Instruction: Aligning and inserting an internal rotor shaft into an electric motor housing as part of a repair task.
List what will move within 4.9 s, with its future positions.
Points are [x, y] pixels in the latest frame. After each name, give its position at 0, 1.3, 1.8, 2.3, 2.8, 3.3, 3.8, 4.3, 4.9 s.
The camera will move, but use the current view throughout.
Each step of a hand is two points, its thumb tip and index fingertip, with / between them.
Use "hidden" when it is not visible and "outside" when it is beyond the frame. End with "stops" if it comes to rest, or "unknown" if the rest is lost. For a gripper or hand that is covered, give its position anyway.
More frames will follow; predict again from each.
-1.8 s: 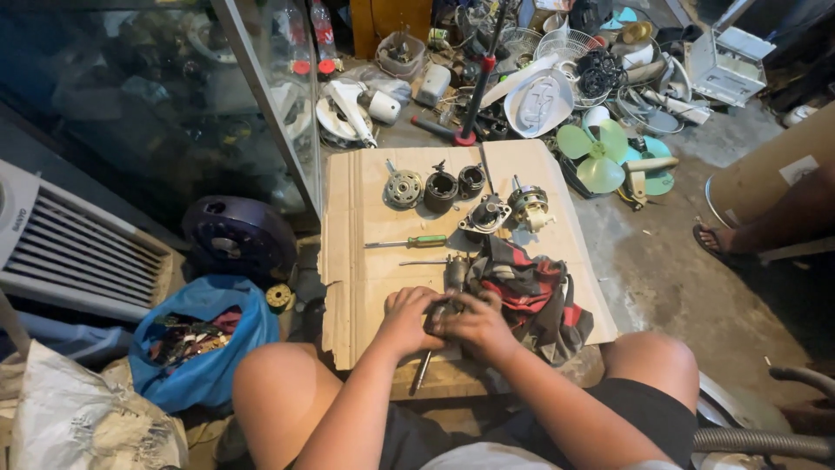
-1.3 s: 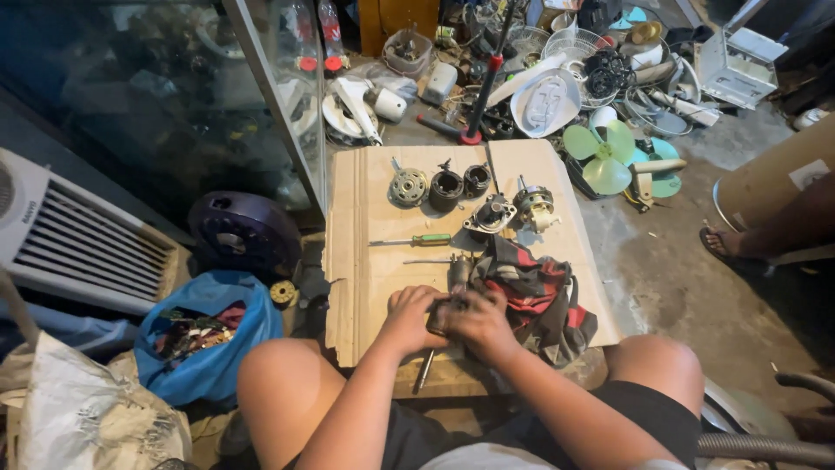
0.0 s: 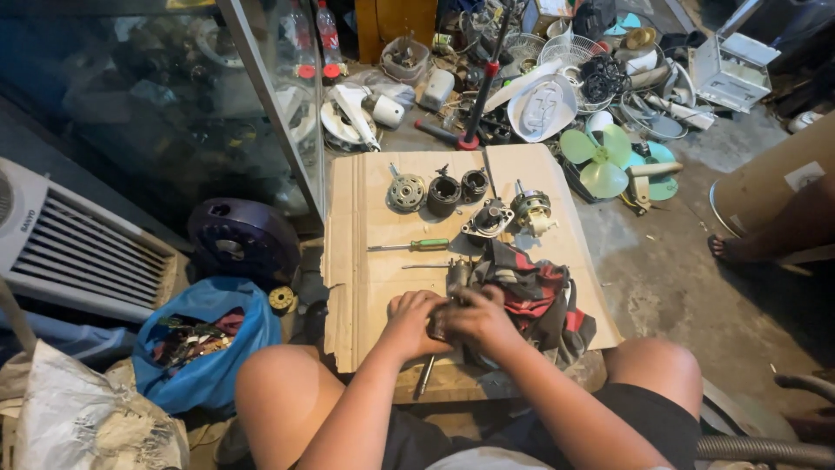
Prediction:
right hand: [446, 326]/[444, 329] [450, 326]/[448, 329] [449, 336]/[449, 327] [447, 336]/[439, 335] [448, 337]/[440, 333] [447, 342]/[439, 339] [451, 333]/[441, 329] [450, 343]/[441, 338] [449, 344]/[439, 338]

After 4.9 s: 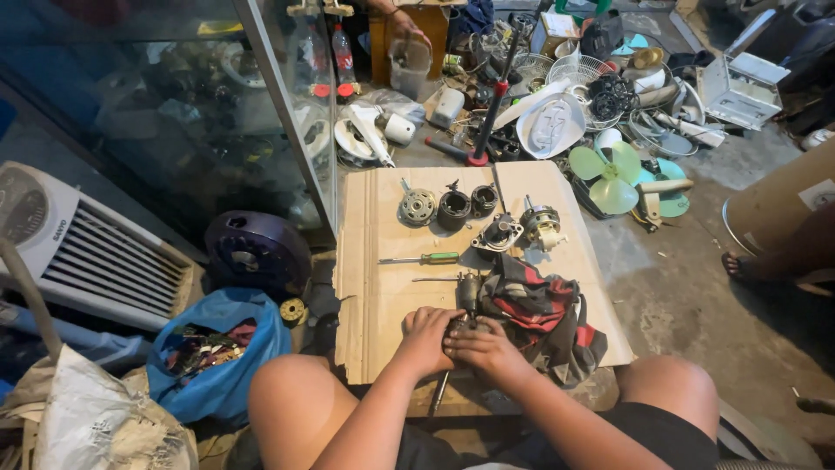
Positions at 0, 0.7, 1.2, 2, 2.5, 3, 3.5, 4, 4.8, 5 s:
right hand: [459, 357]/[449, 351] [464, 349]/[452, 346] [458, 359]/[448, 352] [458, 354]/[450, 347] [457, 352]/[449, 343] [463, 345]/[445, 343] [456, 338]/[445, 335] [455, 334]/[445, 333] [460, 333]/[450, 333] [458, 343]/[449, 344]

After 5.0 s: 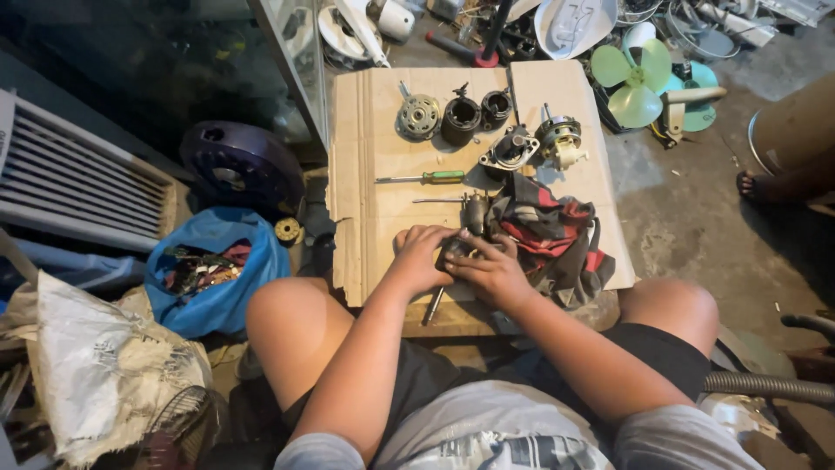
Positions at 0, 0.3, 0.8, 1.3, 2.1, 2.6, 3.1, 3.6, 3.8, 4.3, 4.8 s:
left hand: [455, 284]/[455, 234] [463, 285]/[456, 232] [461, 285]/[456, 233] [464, 286]/[456, 231] [466, 251]/[460, 231] [462, 242]/[458, 234] [463, 253]/[452, 230] [463, 255]/[459, 235] [458, 258]/[457, 236] [459, 260]/[449, 244] [453, 261]/[441, 249]
right hand: [464, 268]/[455, 269] [475, 249]/[461, 251] [467, 253]/[464, 248] [472, 254]/[469, 242] [473, 244]/[477, 223] [466, 245]/[469, 227] [471, 245]/[472, 226] [472, 244]/[473, 227] [473, 245]/[472, 228] [468, 253]/[456, 242] [458, 254]/[455, 244]

